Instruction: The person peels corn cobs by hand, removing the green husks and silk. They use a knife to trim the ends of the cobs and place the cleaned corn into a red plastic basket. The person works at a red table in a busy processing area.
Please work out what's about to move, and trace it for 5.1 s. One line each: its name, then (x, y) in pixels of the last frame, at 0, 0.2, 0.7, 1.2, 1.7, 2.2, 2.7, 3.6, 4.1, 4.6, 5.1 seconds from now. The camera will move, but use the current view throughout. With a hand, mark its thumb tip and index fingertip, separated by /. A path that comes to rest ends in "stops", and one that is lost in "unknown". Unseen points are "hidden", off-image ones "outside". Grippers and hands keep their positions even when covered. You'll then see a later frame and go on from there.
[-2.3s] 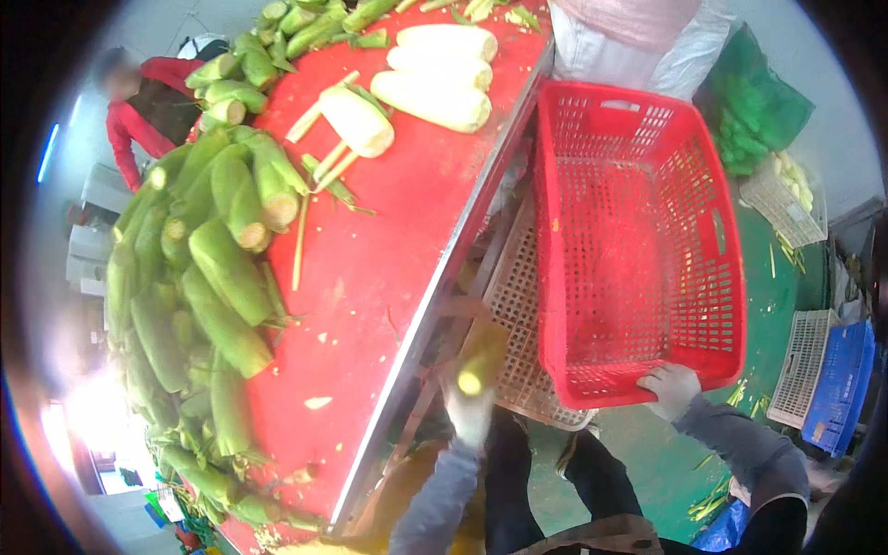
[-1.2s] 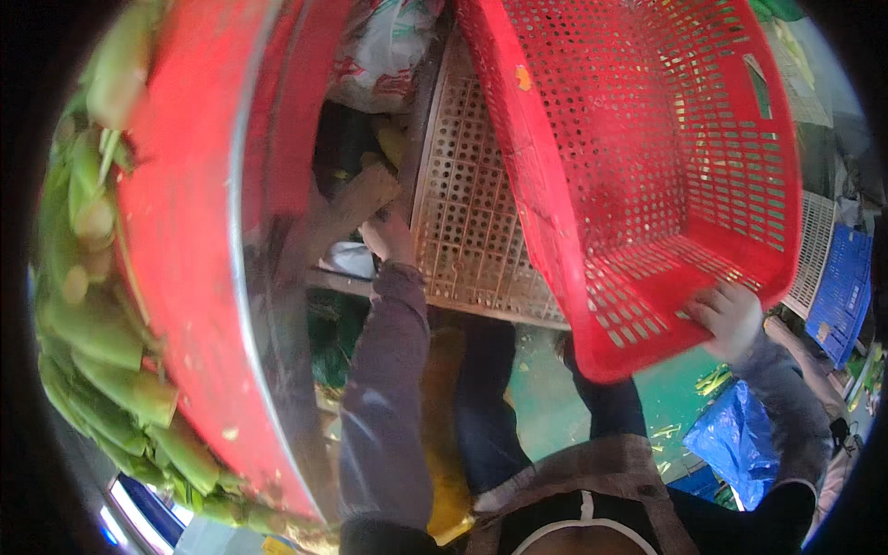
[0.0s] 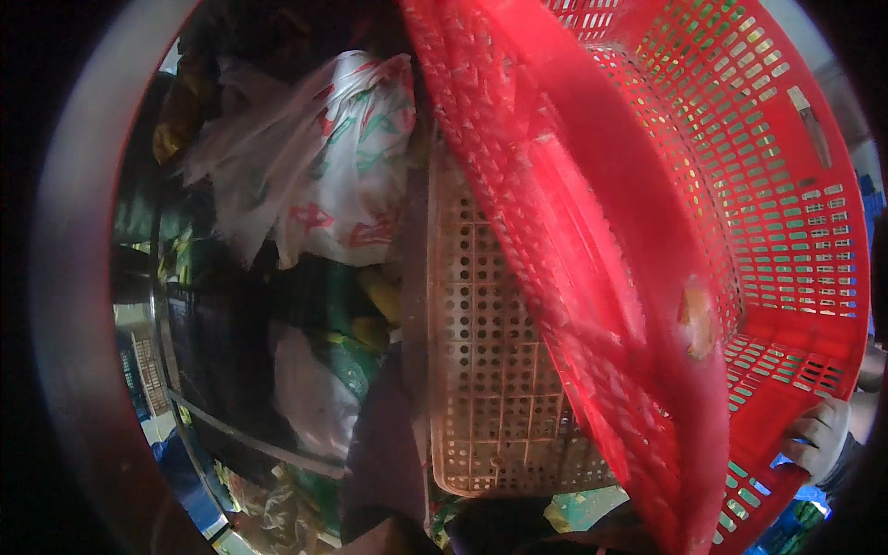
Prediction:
red plastic basket: (666, 250) (658, 258) (699, 296) (715, 224) (708, 292) (728, 280) (763, 356) (685, 425) stops
pair of corn cobs: (376, 305) (377, 309) (360, 361) (446, 522) hidden hidden hidden hidden hidden hidden hidden
left hand: (400, 323)/(390, 316) (399, 329)/(388, 322) (383, 389)/(370, 378) (481, 547)/(455, 520) unknown
right hand: (780, 460)/(781, 443) (785, 457)/(790, 440) (793, 455)/(799, 435) (769, 435)/(766, 419) outside/(646, 549) (726, 541)/(729, 509) (740, 543)/(745, 529) unknown

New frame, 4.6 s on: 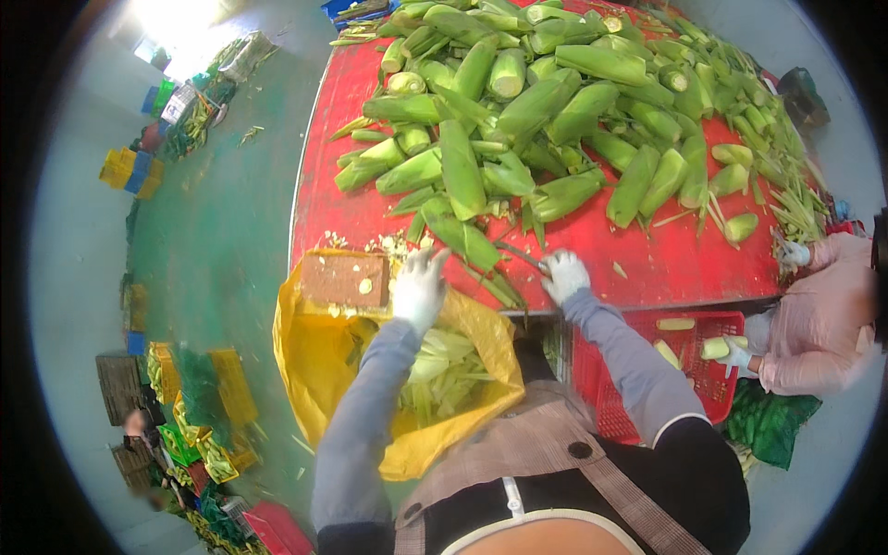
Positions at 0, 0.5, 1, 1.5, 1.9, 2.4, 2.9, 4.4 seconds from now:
curved knife: (524, 258) (574, 302) (430, 373) (427, 400) (407, 393) (403, 410) (400, 274) (392, 405)
corn cob in green husk: (461, 169) (444, 168) (412, 383) (414, 396) (418, 394) (400, 406) (395, 439) (381, 399)
left hand: (442, 281)/(444, 251) (464, 187)/(439, 180) (379, 377)/(399, 355) (386, 389)/(407, 368) (398, 392)/(409, 370) (385, 407)/(392, 383) (377, 447)/(401, 415) (358, 402)/(373, 373)
right hand: (547, 277)/(546, 261) (581, 322)/(585, 309) (473, 381)/(454, 361) (461, 402)/(434, 383) (439, 397)/(412, 375) (425, 413)/(398, 403) (412, 286)/(397, 265) (420, 404)/(389, 378)

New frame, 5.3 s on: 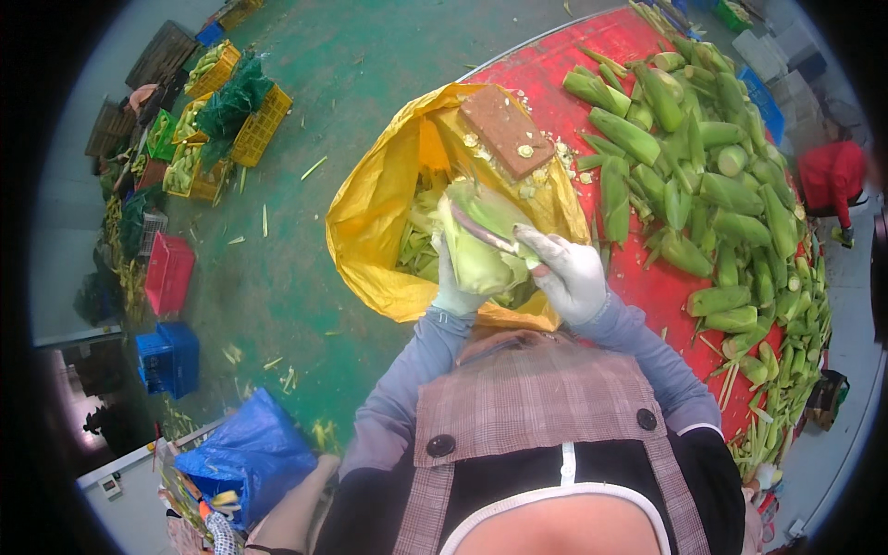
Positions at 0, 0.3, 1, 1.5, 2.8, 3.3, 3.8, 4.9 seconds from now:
curved knife: (486, 233) (537, 194) (525, 226) (547, 210) hidden (582, 170) (577, 177) hidden
corn cob in green husk: (479, 243) (457, 237) (497, 239) (518, 245) (546, 217) (546, 222) (538, 231) (604, 204)
left hand: (444, 235)/(483, 205) (451, 231)/(463, 215) (478, 250)/(475, 226) (492, 259)/(495, 235) (516, 228)/(525, 197) (532, 235)/(532, 203) (509, 227)/(506, 212) (450, 196)/(448, 176)
right hand: (532, 270)/(521, 225) (542, 230)/(556, 188) (495, 250)/(514, 213) (507, 262)/(538, 225) (551, 216)/(551, 200) (552, 221)/(556, 205) (544, 229)/(554, 206) (630, 193)/(623, 193)

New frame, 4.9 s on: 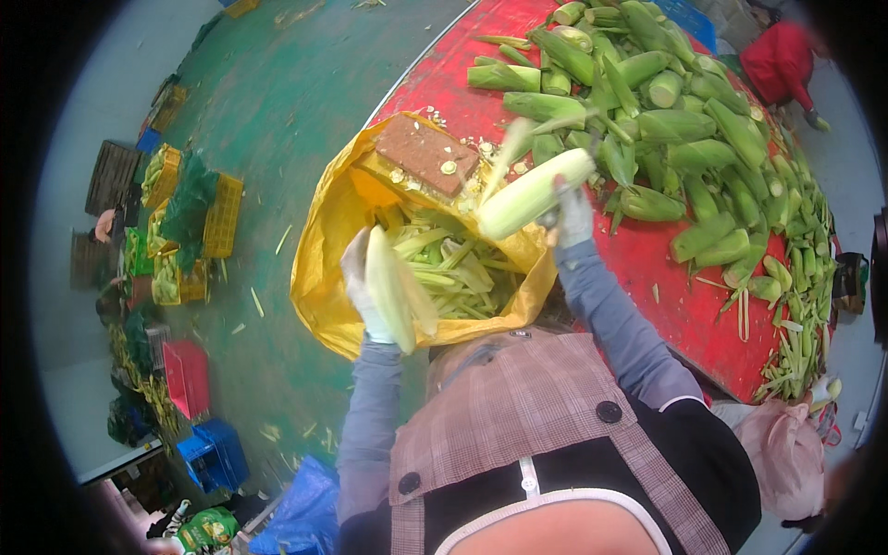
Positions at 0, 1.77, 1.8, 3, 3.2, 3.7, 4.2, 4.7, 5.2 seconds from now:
curved knife: hidden (451, 315) (451, 316) hidden hidden (620, 369) (460, 302) (410, 300) (402, 306)
corn cob in green husk: (536, 194) (446, 314) (446, 317) (628, 366) (588, 391) (607, 376) hidden hidden hidden
corn cob in green husk: (548, 150) (548, 150) (548, 150) (548, 150) (548, 150) (611, 185) (452, 272) (420, 311) (360, 340)
left hand: (377, 252)/(372, 231) (466, 340)/(453, 302) (466, 343)/(454, 306) (542, 278)/(561, 259) (520, 210)/(522, 189) (547, 198)/(568, 165) (421, 238)/(452, 242) (406, 270)/(436, 263) (373, 300)/(412, 295)
right hand: (555, 174)/(552, 174) (478, 310)/(476, 301) (475, 310)/(474, 302) (625, 362)/(630, 367) (602, 384)/(592, 391) (596, 383)/(610, 380) (495, 324)/(489, 287) (451, 319)/(436, 282) (515, 178)/(517, 158)

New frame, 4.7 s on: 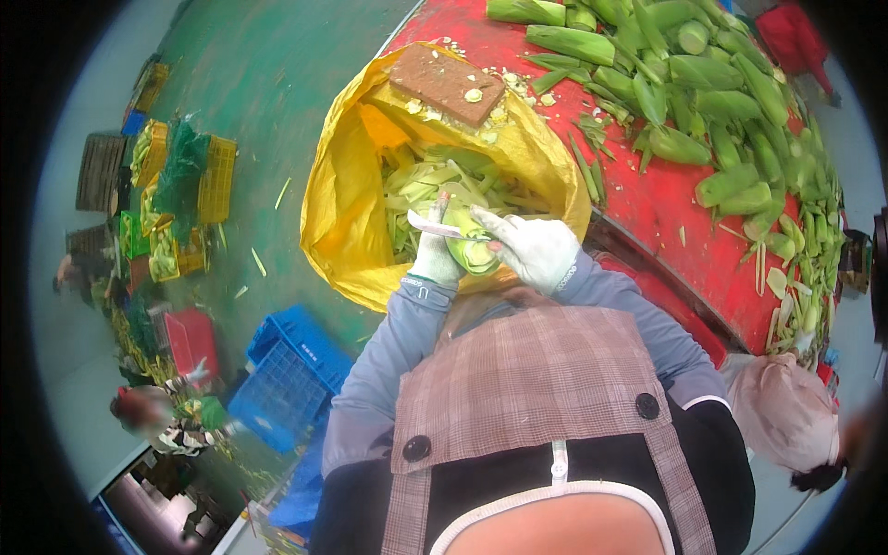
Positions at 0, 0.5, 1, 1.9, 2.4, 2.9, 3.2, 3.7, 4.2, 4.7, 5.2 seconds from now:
curved knife: (447, 230) (437, 237) (427, 244) (464, 208) (484, 189) (497, 200) (496, 163) (493, 109) (513, 111) (519, 111) (511, 116)
corn cob in green husk: (469, 239) (435, 262) (429, 223) (428, 214) (458, 207) (469, 218) (464, 222) (489, 178) (500, 179) (507, 180) (508, 191)
left hand: (433, 202)/(465, 194) (402, 234)/(443, 228) (383, 211)/(418, 190) (384, 215)/(413, 186) (436, 232)/(426, 203) (439, 238)/(437, 214) (432, 228)/(433, 217) (438, 213)/(414, 192) (476, 194)/(467, 167) (485, 195)/(473, 187) (478, 191)/(471, 181)
right hand: (493, 250)/(477, 210) (554, 105)/(554, 86) (469, 255)/(449, 209) (460, 200)/(434, 159) (454, 229)/(460, 179) (472, 241)/(469, 190) (472, 234)/(463, 192) (482, 169)/(490, 148) (483, 185)/(512, 154) (494, 185)/(517, 153) (510, 179)/(508, 156)

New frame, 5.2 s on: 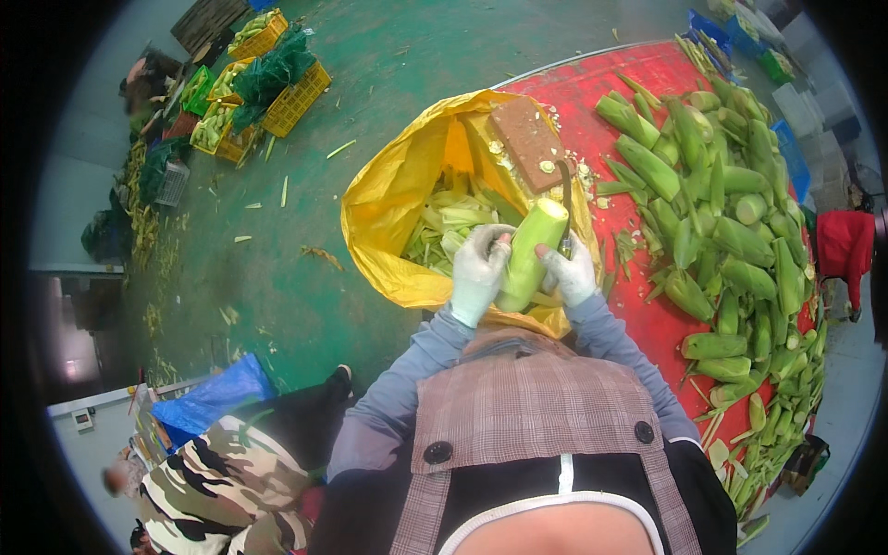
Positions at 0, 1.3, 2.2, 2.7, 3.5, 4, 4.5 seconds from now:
curved knife: (566, 197) (581, 192) (570, 213) (574, 205) (579, 192) (573, 216) (654, 220)
corn cob in green husk: (531, 254) (540, 254) (534, 273) (563, 261) (543, 251) (537, 265) (593, 224)
left hand: (508, 240)/(508, 230) (525, 264)/(526, 232) (516, 242)/(519, 235) (511, 236)/(513, 236) (534, 250)/(534, 225) (511, 246)/(518, 240) (464, 233)/(473, 229)
right hand: (539, 245)/(546, 227) (544, 246)/(558, 222) (542, 267)/(545, 240) (590, 237)/(588, 230) (551, 249)/(555, 228) (540, 272)/(549, 238) (628, 227)/(610, 226)

